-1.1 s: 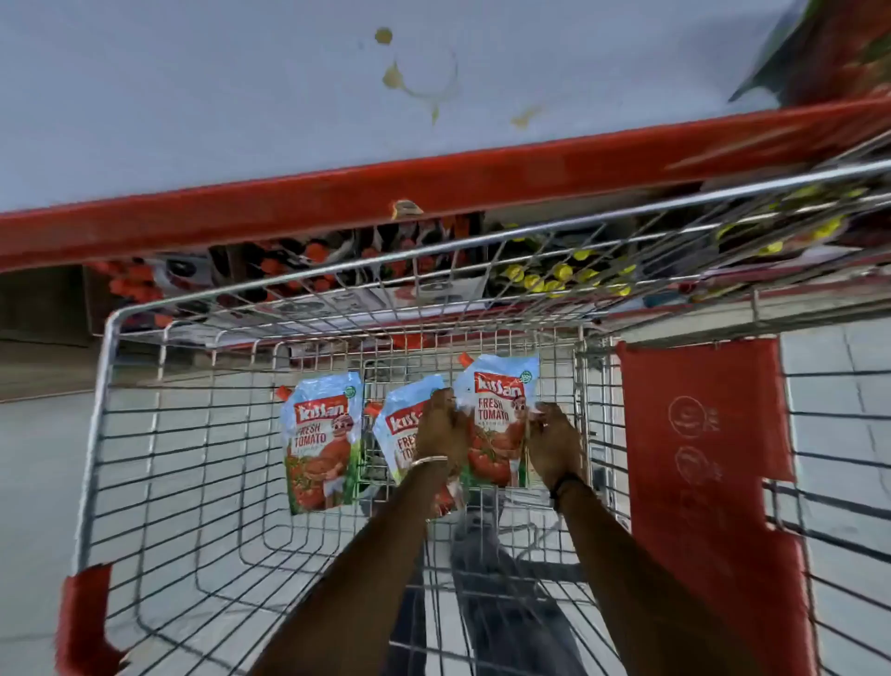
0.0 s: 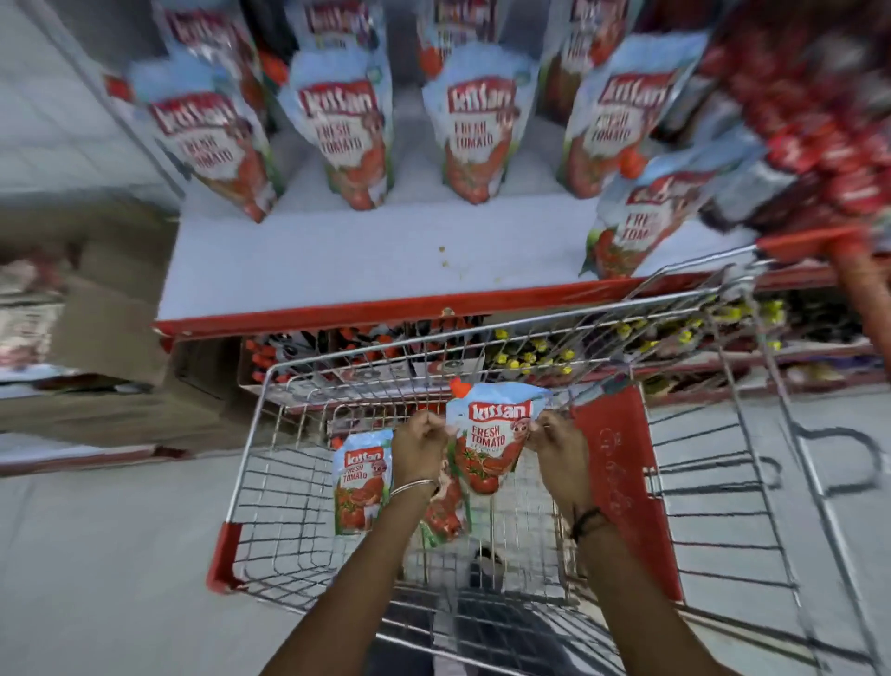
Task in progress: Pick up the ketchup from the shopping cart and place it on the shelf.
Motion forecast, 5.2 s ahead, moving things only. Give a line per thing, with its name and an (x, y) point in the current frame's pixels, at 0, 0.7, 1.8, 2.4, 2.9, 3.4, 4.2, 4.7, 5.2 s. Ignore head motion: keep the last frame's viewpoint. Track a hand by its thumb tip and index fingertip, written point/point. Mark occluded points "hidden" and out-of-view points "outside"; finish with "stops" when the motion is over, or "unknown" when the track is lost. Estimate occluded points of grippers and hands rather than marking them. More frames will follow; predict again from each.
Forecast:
Kissan ketchup pouch: (493, 433) (506, 225) (515, 240) stops
Kissan ketchup pouch: (445, 502) (445, 502) (445, 502) (445, 502) (437, 489) (431, 471) (372, 267) (372, 241) (380, 250)
left hand: (453, 431)/(447, 437) (446, 217)/(433, 218) (413, 312)/(416, 308) (420, 494)/(419, 495) (429, 495)/(420, 489) (413, 479)/(398, 471) (314, 285)/(281, 271) (315, 239)/(289, 231) (322, 246)/(294, 234)
right hand: (527, 422)/(524, 437) (573, 210)/(559, 209) (512, 348)/(515, 327) (467, 491)/(464, 493) (448, 485)/(458, 486) (449, 474)/(457, 465) (384, 275)/(407, 258) (376, 234)/(397, 227) (373, 250)/(396, 239)

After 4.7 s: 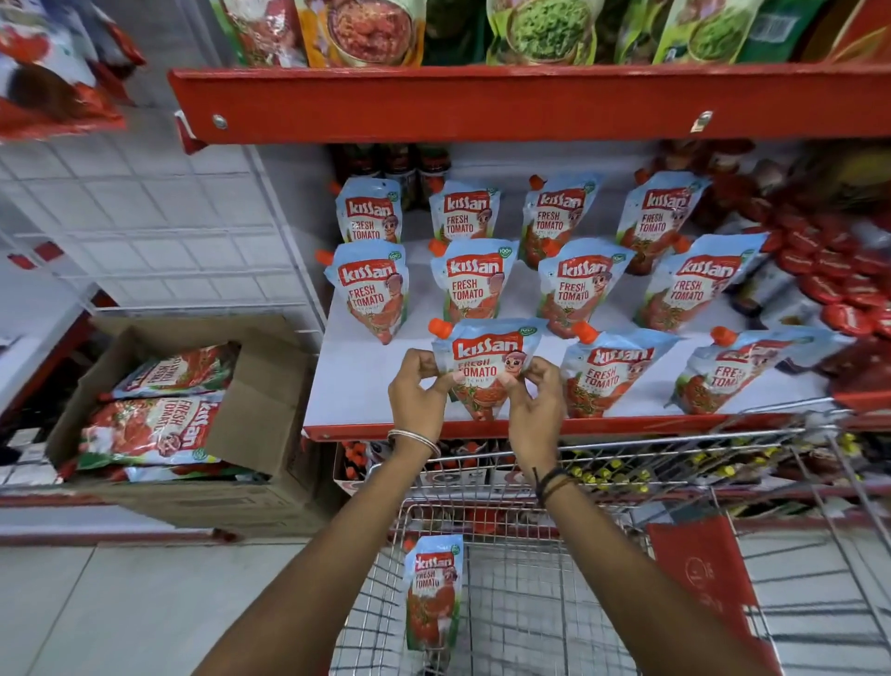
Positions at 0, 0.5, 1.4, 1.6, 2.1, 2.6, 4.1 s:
Kissan ketchup pouch: (484, 367) (484, 372) (510, 362) stops
Kissan ketchup pouch: (433, 591) (433, 591) (435, 588) (437, 592) (438, 599) (442, 574) (381, 382)
left hand: (460, 373)/(442, 366) (460, 377)/(442, 368) (413, 575)/(416, 579) (417, 592)/(408, 598) (413, 595)/(407, 600) (402, 582)/(409, 583) (324, 388)/(329, 383)
right hand: (507, 371)/(522, 365) (501, 382)/(517, 372) (461, 568)/(465, 560) (461, 591)/(460, 590) (462, 595)/(458, 594) (464, 575)/(459, 572) (412, 379)/(408, 379)

